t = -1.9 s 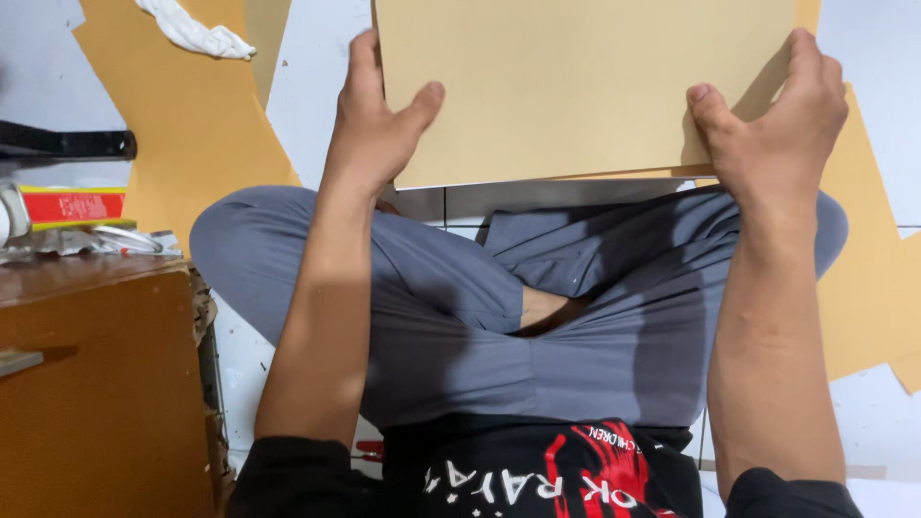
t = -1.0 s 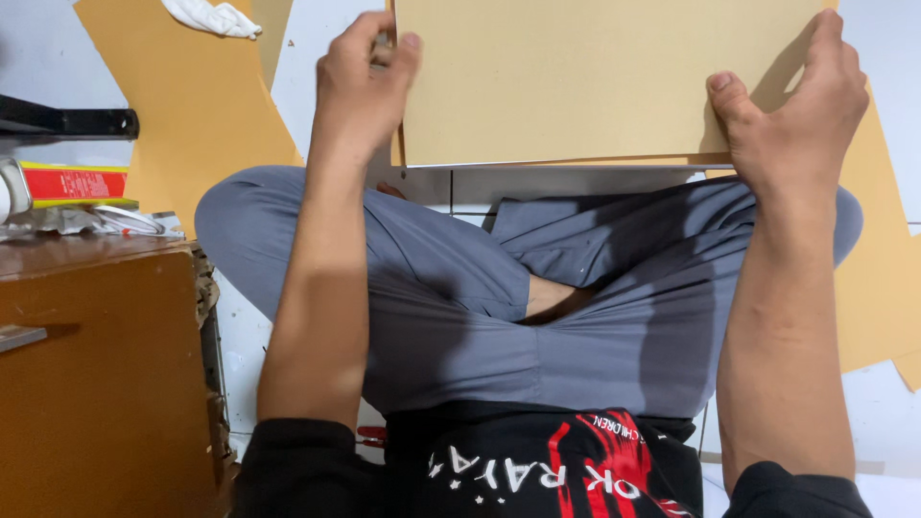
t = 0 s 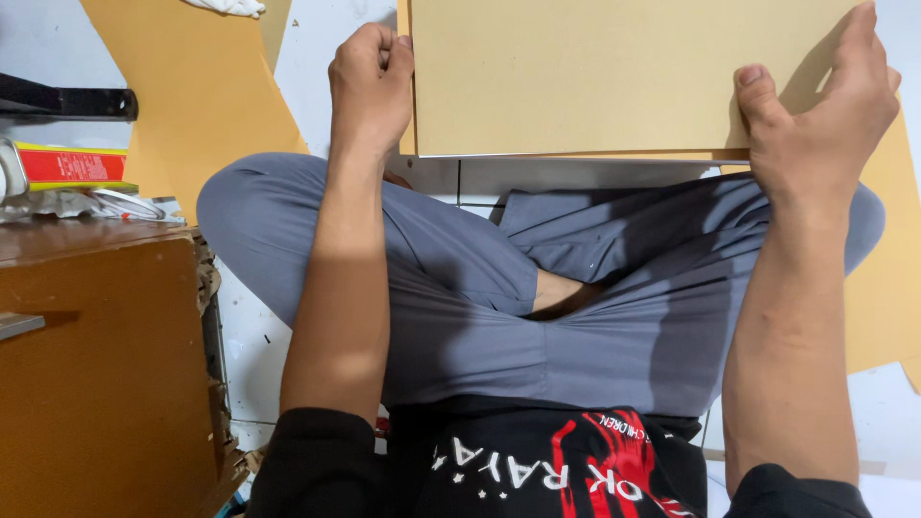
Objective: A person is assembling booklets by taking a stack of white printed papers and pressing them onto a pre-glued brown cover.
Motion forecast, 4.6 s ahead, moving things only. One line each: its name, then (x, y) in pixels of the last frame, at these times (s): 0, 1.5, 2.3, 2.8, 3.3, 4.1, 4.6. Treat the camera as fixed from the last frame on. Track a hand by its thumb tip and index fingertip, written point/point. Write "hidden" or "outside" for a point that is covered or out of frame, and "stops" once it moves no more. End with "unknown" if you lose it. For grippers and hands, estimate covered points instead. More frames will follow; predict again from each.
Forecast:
white paper stack with tan backing: (610, 46) (619, 53) (612, 47) (615, 49) (616, 39) (626, 8) (615, 20)
orange-brown cover sheet: (676, 155) (855, 48) (848, 50) (851, 51) (862, 41) (869, 15) (865, 14)
left hand: (399, 49)/(394, 78) (400, 54)/(405, 76) (397, 52)/(407, 71) (398, 50)/(406, 74) (398, 70)/(406, 74) (404, 58)/(413, 49) (412, 51)/(408, 45)
right hand: (748, 79)/(828, 33) (772, 112)/(883, 45) (747, 161)/(831, 105) (749, 162)/(841, 107) (799, 159)/(849, 114) (889, 63)/(899, 62) (919, 24)/outside

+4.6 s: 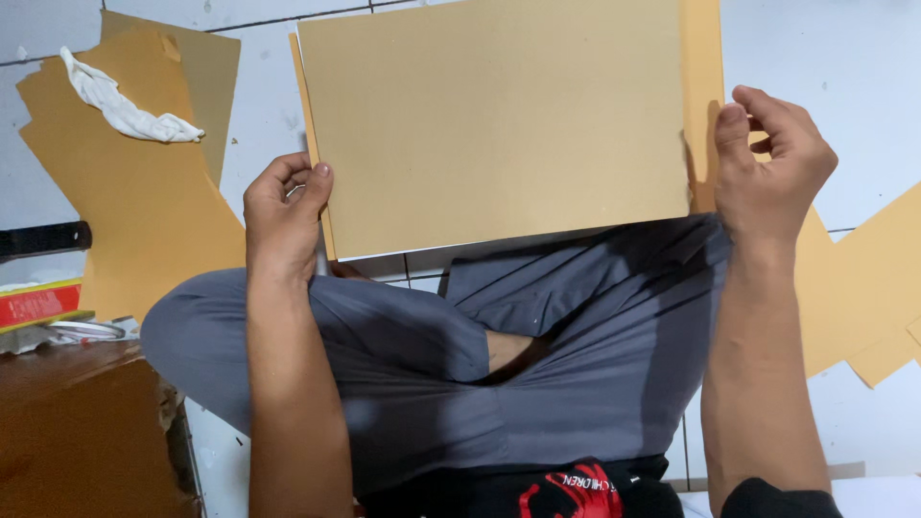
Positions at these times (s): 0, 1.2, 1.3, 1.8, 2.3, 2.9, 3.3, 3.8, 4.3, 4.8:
white paper stack with tan backing: (498, 121) (492, 120) (493, 119) (493, 119) (496, 123) (497, 123) (500, 126) (500, 129) (498, 144) (494, 163)
orange-brown cover sheet: (701, 89) (698, 65) (704, 63) (711, 76) (709, 75) (711, 78) (713, 146) (713, 151) (321, 150) (689, 135)
left hand: (325, 173)/(322, 167) (304, 165)/(321, 172) (306, 166)/(319, 176) (312, 165)/(322, 166) (314, 167)/(324, 168) (315, 164)/(326, 167) (315, 165)/(324, 168) (316, 164)/(325, 168) (320, 186)/(329, 201) (318, 184)/(325, 207)
right hand: (725, 108)/(734, 96) (698, 96)/(714, 89) (694, 98)/(717, 95) (684, 115)/(688, 89) (684, 109)/(678, 102) (685, 102)/(686, 115) (688, 102)/(683, 104) (688, 107)/(680, 100) (534, 224)/(558, 154) (390, 269)/(359, 229)

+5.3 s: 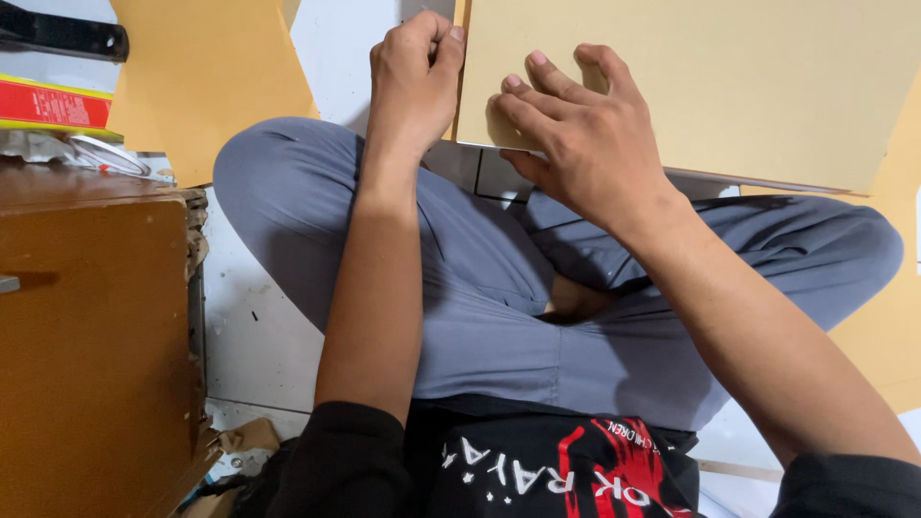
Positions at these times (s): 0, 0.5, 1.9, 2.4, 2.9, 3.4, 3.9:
white paper stack with tan backing: (684, 66) (691, 44) (699, 50) (690, 52) (697, 55) (694, 58) (700, 35)
orange-brown cover sheet: (899, 108) outside outside stops
left hand: (455, 39)/(456, 68) (457, 40)/(453, 71) (520, 158)/(467, 34) (518, 162)/(459, 39) (491, 166)/outside (471, 165)/(446, 36) (467, 160)/(459, 89)
right hand: (515, 143)/(509, 109) (514, 153)/(507, 112) (798, 189)/(898, 137) (797, 188)/(884, 141) (795, 192)/(884, 139) (794, 190)/(885, 137) (798, 194)/(880, 148)

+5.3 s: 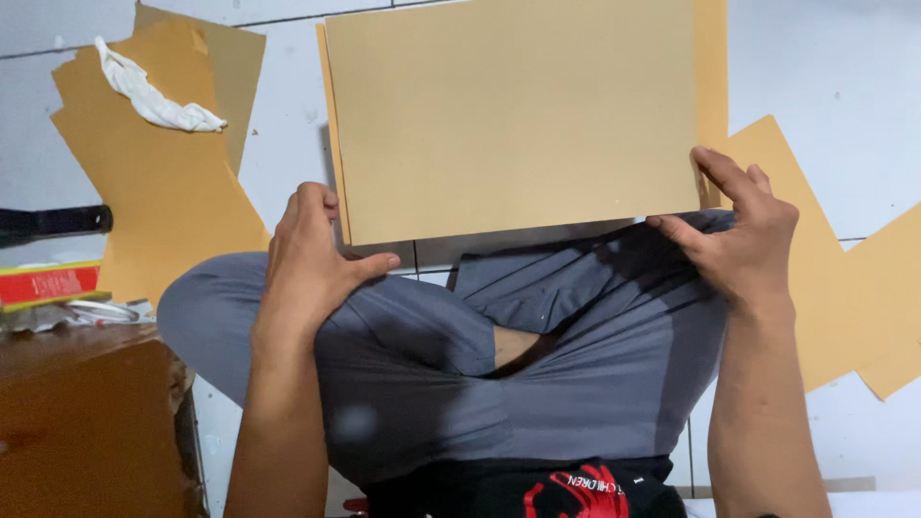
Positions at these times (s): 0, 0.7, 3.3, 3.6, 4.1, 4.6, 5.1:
orange-brown cover sheet: hidden hidden (630, 124) (539, 121) (531, 117) stops
left hand: (394, 265)/(338, 218) (481, 271)/(453, 218) (399, 172)/(389, 183) (345, 171)/(334, 180) (345, 162)/(330, 160) (493, 261)/(488, 237) (477, 239)/(475, 232)
right hand: (651, 222)/(700, 162) (840, 293)/(846, 304) (870, 151)/(866, 125) (730, 129)/(730, 128) (727, 120)/(732, 115) (614, 248)/(618, 226) (619, 220)/(629, 224)

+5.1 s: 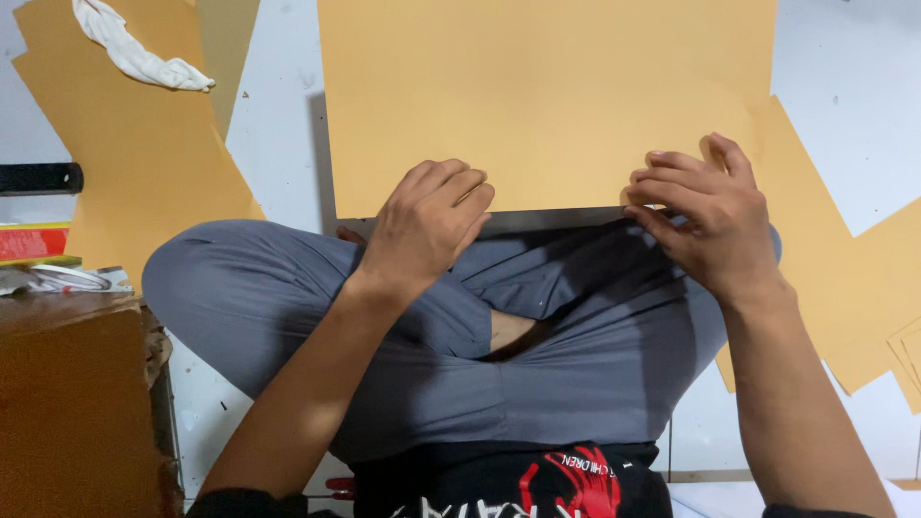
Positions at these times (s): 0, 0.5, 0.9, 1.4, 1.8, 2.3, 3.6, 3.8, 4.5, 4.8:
orange-brown cover sheet: (547, 83) (550, 86) (557, 90) (558, 94) (554, 96) (553, 101) (562, 86) (562, 73) (546, 90) (546, 90)
left hand: (484, 215)/(484, 207) (353, 141)/(309, 103) (354, 140)/(357, 96) (359, 141)/(361, 100) (455, 235)/(452, 183) (447, 220)/(447, 203) (445, 211)/(437, 175) (469, 199)/(453, 154) (475, 205)/(480, 124) (468, 221)/(480, 122)
right hand: (628, 204)/(639, 208) (626, 202)/(638, 209) (625, 198)/(641, 211) (624, 202)/(645, 208) (624, 201)/(645, 209) (639, 205)/(656, 210) (669, 212)/(696, 210) (676, 196)/(695, 219) (816, 107)/(812, 108) outside/(832, 7)

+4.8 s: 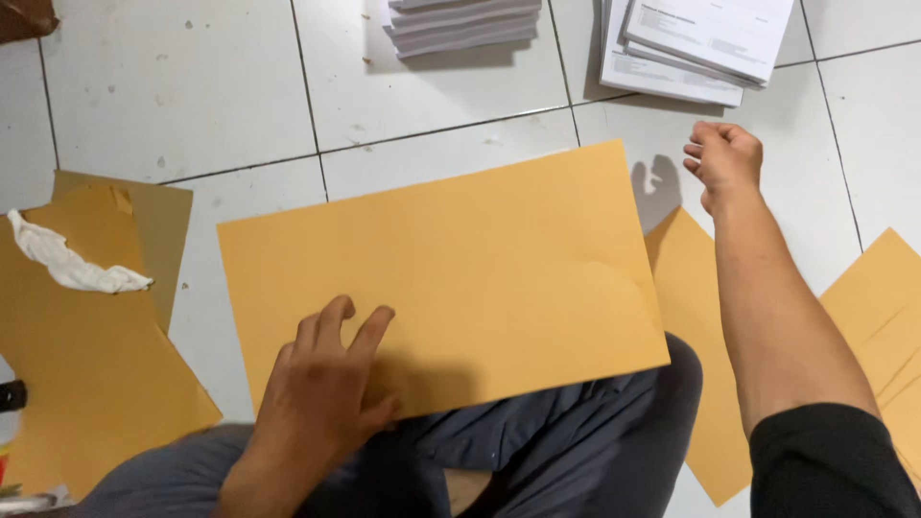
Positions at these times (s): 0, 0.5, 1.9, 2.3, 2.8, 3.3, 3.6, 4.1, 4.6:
white paper stack with tan backing: hidden hidden hidden hidden hidden (760, 402) (525, 361) (457, 343) (434, 317)
left hand: (392, 413)/(386, 322) (354, 376)/(377, 347) (393, 419)/(390, 321) outside/(658, 461) unknown
right hand: (700, 134)/(699, 140) (726, 69)/(747, 81) unknown

